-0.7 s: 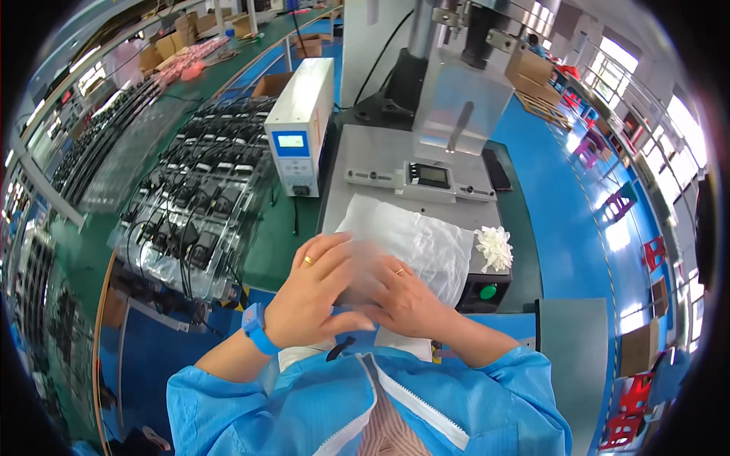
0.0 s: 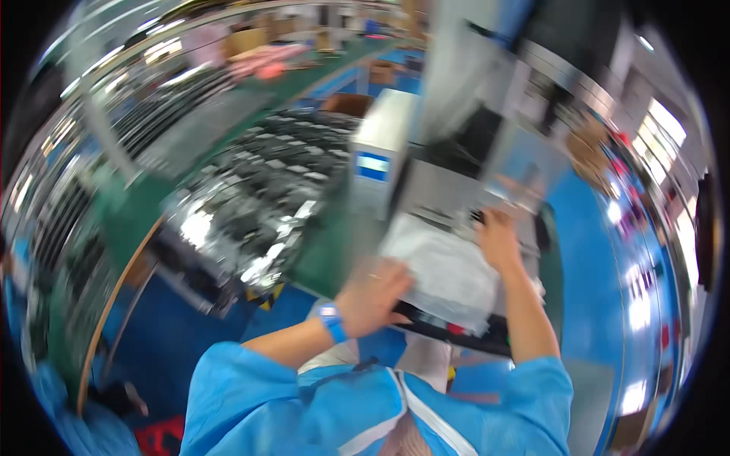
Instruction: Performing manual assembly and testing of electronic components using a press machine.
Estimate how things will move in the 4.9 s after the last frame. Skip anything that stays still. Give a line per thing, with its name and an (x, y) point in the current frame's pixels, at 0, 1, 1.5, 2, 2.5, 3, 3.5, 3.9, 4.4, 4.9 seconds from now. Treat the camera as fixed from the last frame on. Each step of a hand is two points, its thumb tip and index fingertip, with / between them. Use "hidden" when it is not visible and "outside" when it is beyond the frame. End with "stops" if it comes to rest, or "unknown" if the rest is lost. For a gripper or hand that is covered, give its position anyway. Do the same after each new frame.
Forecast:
black LCD display unit with cable: (480, 218) (493, 216) (462, 276) (426, 332) (412, 317) (411, 315) (398, 293) (372, 284) (379, 288) (379, 294)
thin white tape strip: hidden hidden hidden hidden hidden hidden (398, 345) (516, 289) (540, 303) hidden
left hand: (399, 318)/(412, 276) (408, 343)/(421, 309) (404, 356)/(418, 311) (405, 371)/(418, 350) (399, 350)/(409, 330) (398, 348)/(407, 329) (391, 320)/(393, 296) (358, 299)/(364, 294) stops
right hand: (482, 229)/(484, 215) (495, 198)/(506, 197) (442, 294)/(436, 285) (450, 325)/(455, 304) (431, 335)/(431, 331) (432, 335)/(431, 332) (412, 372)/(412, 370) (497, 326)/(498, 314) (532, 313)/(531, 312) (532, 309)/(538, 316)

